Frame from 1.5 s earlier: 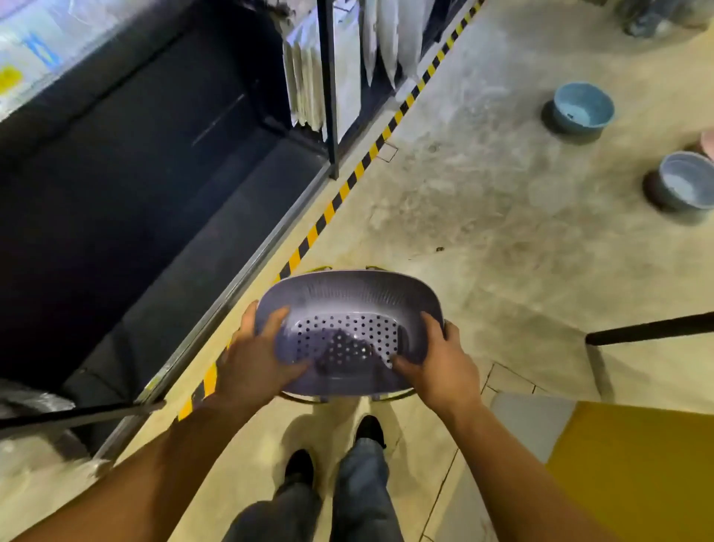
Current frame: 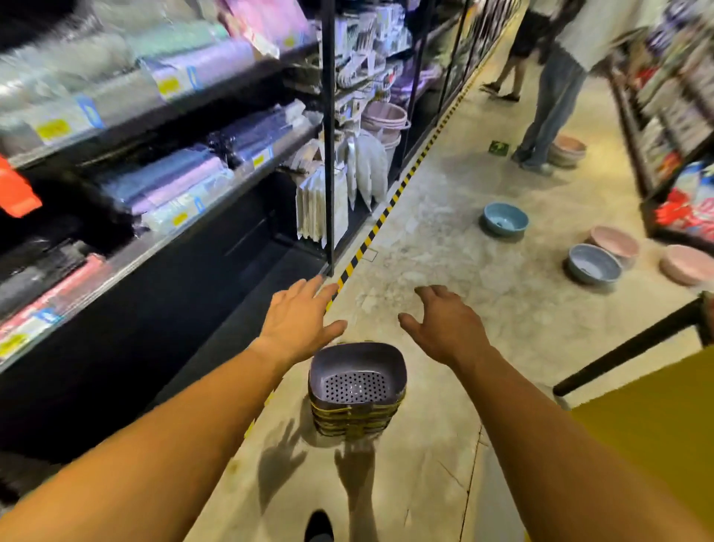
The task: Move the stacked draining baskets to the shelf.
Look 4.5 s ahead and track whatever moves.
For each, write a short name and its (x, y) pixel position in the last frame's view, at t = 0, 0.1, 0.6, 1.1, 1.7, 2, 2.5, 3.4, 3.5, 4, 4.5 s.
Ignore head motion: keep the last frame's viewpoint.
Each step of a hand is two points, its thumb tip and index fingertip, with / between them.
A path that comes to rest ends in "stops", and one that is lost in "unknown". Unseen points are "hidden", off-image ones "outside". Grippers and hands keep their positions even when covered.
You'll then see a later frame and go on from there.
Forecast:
gray draining basket with yellow handles: (357, 378) (357, 378) (357, 378) (357, 378) (357, 378) (357, 378) (351, 370) (337, 362) (335, 360) (327, 355) (241, 331)
stack of yellow and gray draining baskets: (355, 420) (355, 420) (355, 420) (355, 420) (355, 420) (355, 420) (350, 408) (353, 399) (352, 397) (332, 395) (262, 377)
left hand: (346, 320)/(335, 281) (350, 323)/(337, 282) (371, 425)/(349, 373) (344, 444)/(321, 404) (334, 440)/(312, 407) (332, 439)/(309, 410) (330, 433)/(313, 399) (337, 423)/(321, 397) (338, 420)/(323, 396) (317, 423)/(297, 401) (259, 420)/(227, 403)
right hand: (403, 314)/(420, 286) (411, 323)/(427, 292) (439, 418)/(452, 380) (404, 438)/(419, 407) (372, 438)/(394, 405) (371, 443)/(393, 412) (372, 433)/(387, 407) (372, 412)/(379, 396) (371, 409)/(377, 391) (352, 409)/(356, 389) (291, 391)/(287, 364)

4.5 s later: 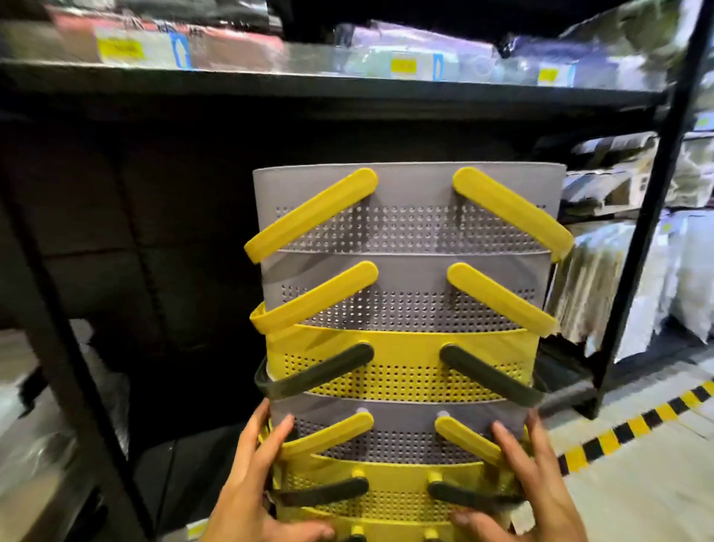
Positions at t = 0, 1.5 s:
gray draining basket with yellow handles: (408, 209) (320, 243)
stack of yellow and gray draining baskets: (399, 391) (327, 324)
left hand: outside/(295, 415) (308, 392)/(283, 347)
right hand: outside/(479, 431) (360, 370)/(365, 328)

